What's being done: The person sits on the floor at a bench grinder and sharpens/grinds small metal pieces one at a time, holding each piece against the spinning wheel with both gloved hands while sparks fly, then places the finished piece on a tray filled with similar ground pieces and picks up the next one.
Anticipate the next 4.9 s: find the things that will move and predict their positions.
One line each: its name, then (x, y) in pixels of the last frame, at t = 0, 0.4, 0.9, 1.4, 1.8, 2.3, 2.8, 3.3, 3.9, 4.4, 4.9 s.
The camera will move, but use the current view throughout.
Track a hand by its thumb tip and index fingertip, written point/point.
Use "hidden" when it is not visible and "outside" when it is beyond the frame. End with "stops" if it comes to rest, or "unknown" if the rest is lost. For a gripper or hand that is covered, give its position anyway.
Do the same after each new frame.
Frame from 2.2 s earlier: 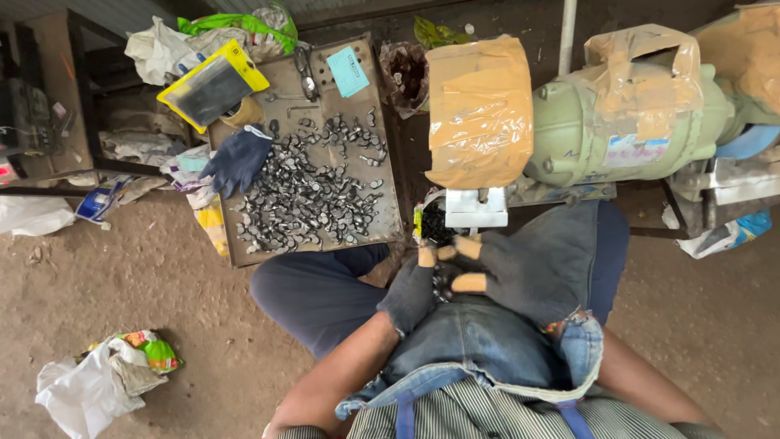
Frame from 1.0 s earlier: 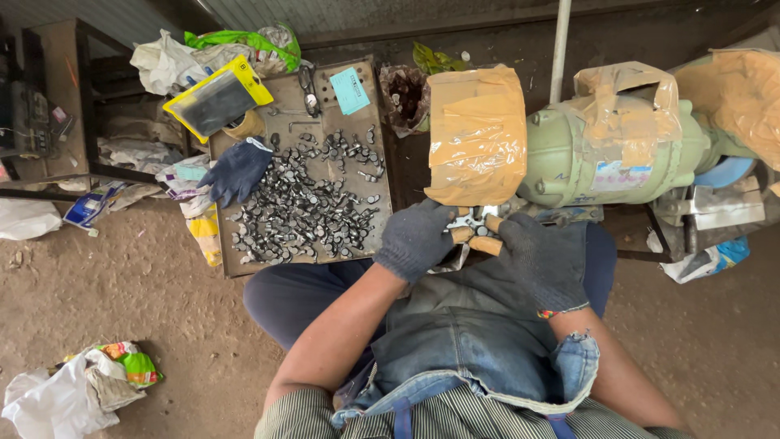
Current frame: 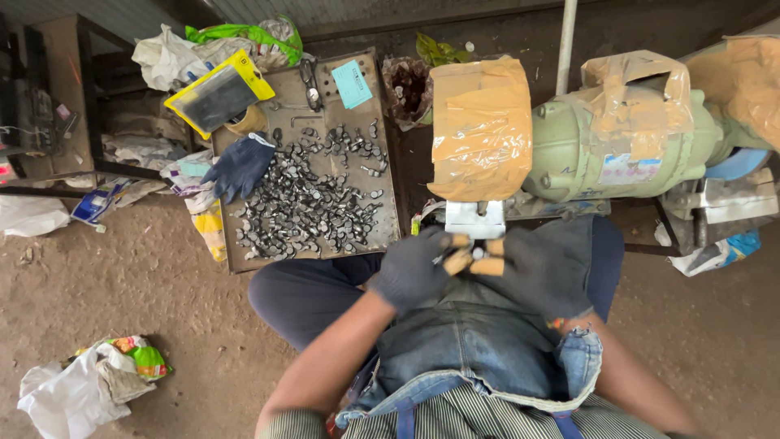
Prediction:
small metal piece: hidden hidden (468, 246) (483, 217) (477, 216) hidden hidden hidden hidden hidden hidden
small metal piece: hidden hidden hidden hidden hidden hidden (471, 246) (483, 226) (481, 230) (479, 217) (460, 261)
left hand: (460, 254)/(458, 240) (431, 264)/(449, 257) (460, 255)/(452, 231) (473, 219)/(471, 201) (456, 231)/(456, 218) (437, 271)/(442, 249) (465, 255)/(463, 234) (466, 243)/(468, 229) (462, 236)/(458, 220) (460, 225)/(460, 213) (432, 245)/(452, 244)
right hand: (481, 268)/(471, 255) (443, 289)/(439, 250) (473, 254)/(482, 227) (484, 233)/(491, 211) (479, 230)/(480, 209) (450, 294)/(439, 261) (489, 241)/(476, 241) (485, 247)/(488, 225) (481, 257)/(487, 235) (492, 226)/(490, 208) (472, 281)/(474, 257)

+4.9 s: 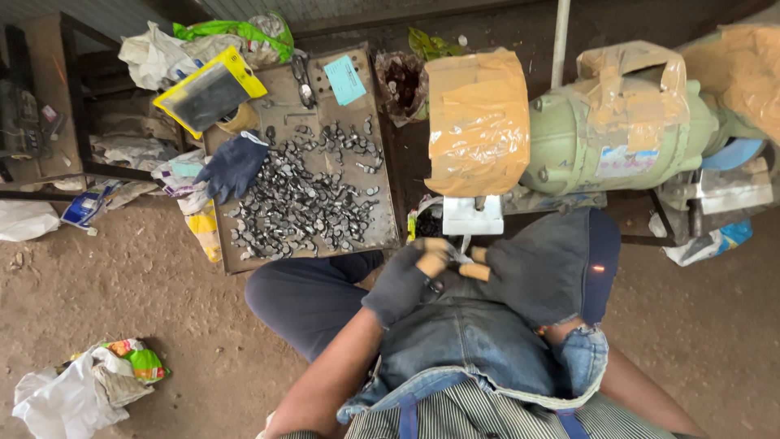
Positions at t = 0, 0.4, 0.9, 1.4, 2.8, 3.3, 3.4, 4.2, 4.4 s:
small metal piece: hidden hidden hidden hidden hidden (455, 246) (460, 255) (482, 215) (480, 212)
left hand: (430, 241)/(450, 239) (410, 247)/(449, 239) (450, 252)/(471, 238) (455, 255)/(470, 236) (447, 248)/(446, 231) (453, 281)/(475, 250) (457, 314)/(465, 268) (466, 223)/(463, 196) (471, 218)/(471, 197)
right hand: (470, 276)/(472, 252) (441, 297)/(432, 259) (469, 286)/(466, 257) (471, 296)/(475, 264) (472, 266)/(467, 251) (465, 258)/(444, 267) (474, 263)/(448, 262) (484, 232)/(497, 212) (482, 225)/(490, 206)

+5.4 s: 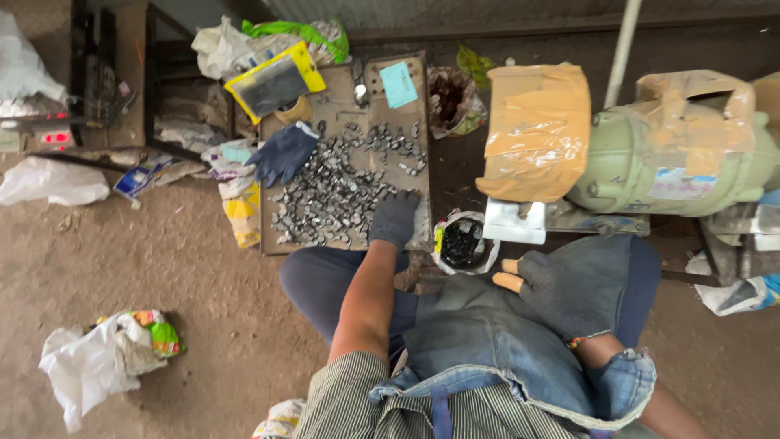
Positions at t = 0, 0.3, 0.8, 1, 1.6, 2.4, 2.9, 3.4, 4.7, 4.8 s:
small metal piece: hidden (482, 251) (522, 222) (523, 219) (517, 236) hidden hidden hidden hidden hidden
small metal piece: hidden hidden hidden hidden hidden (479, 262) (524, 225) (519, 222) hidden hidden
small metal piece: hidden hidden hidden hidden hidden hidden hidden hidden (519, 245) (524, 226)
left hand: (417, 217)/(424, 200) (471, 245)/(474, 233) (509, 228)/(506, 203) (511, 221)/(513, 204) (492, 246)/(498, 232) (473, 266)/(477, 231) (512, 229)/(509, 198) (497, 228)/(503, 212) (493, 238)/(488, 219) (506, 233)/(498, 212)
right hand: (504, 288)/(501, 272) (508, 274)/(494, 260) (531, 233)/(539, 225) (520, 232)/(531, 215) (514, 255)/(525, 239) (510, 295)/(504, 264) (524, 238)/(534, 222) (530, 224)/(534, 209) (512, 280)/(516, 258) (520, 241)/(530, 224)

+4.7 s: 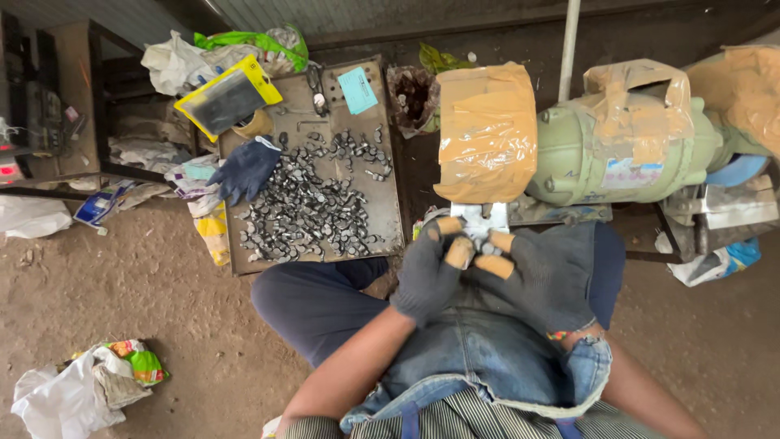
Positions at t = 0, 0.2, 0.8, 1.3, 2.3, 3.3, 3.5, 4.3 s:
small metal piece: (484, 245) (489, 225) (482, 219) hidden hidden hidden hidden hidden
left hand: (459, 240)/(453, 221) (472, 233)/(463, 213) (464, 237)/(468, 223) (395, 244)/(397, 233) (479, 227)/(475, 206) (373, 230)/(362, 216) (357, 224)/(350, 213) (402, 235)/(402, 216)
right hand: (480, 281)/(482, 259) (486, 241)/(494, 223) (484, 236)/(493, 221) (472, 284)/(479, 269) (487, 234)/(495, 216) (475, 279)/(483, 264) (471, 279)/(481, 264) (472, 289)/(478, 267)

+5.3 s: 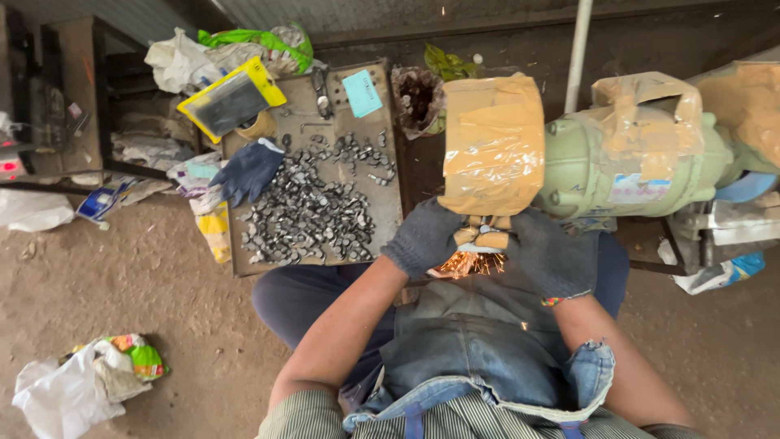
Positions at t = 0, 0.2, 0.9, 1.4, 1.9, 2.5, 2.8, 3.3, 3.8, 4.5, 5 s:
small metal piece: hidden hidden hidden (489, 237) (490, 230) (478, 275) hidden hidden hidden hidden hidden
small metal piece: hidden hidden hidden hidden hidden hidden hidden (476, 274) (490, 230) hidden hidden
left hand: (472, 235)/(472, 222) (461, 260)/(467, 239) (396, 230)/(386, 222) (475, 255)/(464, 238) (471, 231)/(474, 214) (457, 275)/(459, 253) (376, 234)/(379, 220) (448, 260)/(449, 243) (479, 234)/(478, 217) (417, 259)/(425, 241) (398, 233)/(402, 219)
right hand: (500, 236)/(503, 217) (487, 262)/(489, 243) (467, 301)/(471, 275) (499, 255)/(496, 243) (491, 244)/(496, 228) (489, 283)/(495, 269) (475, 291)/(483, 277) (473, 288)/(476, 263) (491, 251)/(485, 229) (490, 299)/(478, 282) (472, 294)/(477, 266)

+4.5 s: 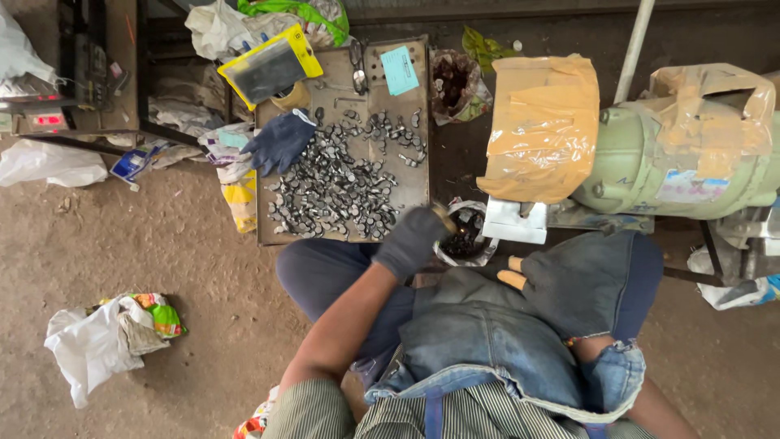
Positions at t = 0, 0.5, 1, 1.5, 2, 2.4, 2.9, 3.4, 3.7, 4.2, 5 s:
small metal piece: hidden hidden hidden hidden hidden hidden hidden hidden hidden (474, 249) (526, 220)
left hand: (442, 243)/(452, 225) (425, 215)/(430, 202) (507, 226)/(504, 207) (497, 230)/(505, 213) (406, 245)/(403, 209) (438, 254)/(448, 232) (508, 225)/(506, 203) (494, 235)/(501, 215) (429, 231)/(440, 221) (462, 236)/(464, 231) (511, 219)/(516, 196)
right hand: (515, 289)/(503, 271) (497, 281)/(506, 254) (519, 235)/(527, 218) (521, 233)/(525, 213) (511, 280)/(510, 266) (498, 277)/(500, 255) (524, 235)/(536, 219) (519, 241)/(527, 226) (516, 276)/(520, 266) (499, 289)/(508, 262) (521, 235)/(537, 217)

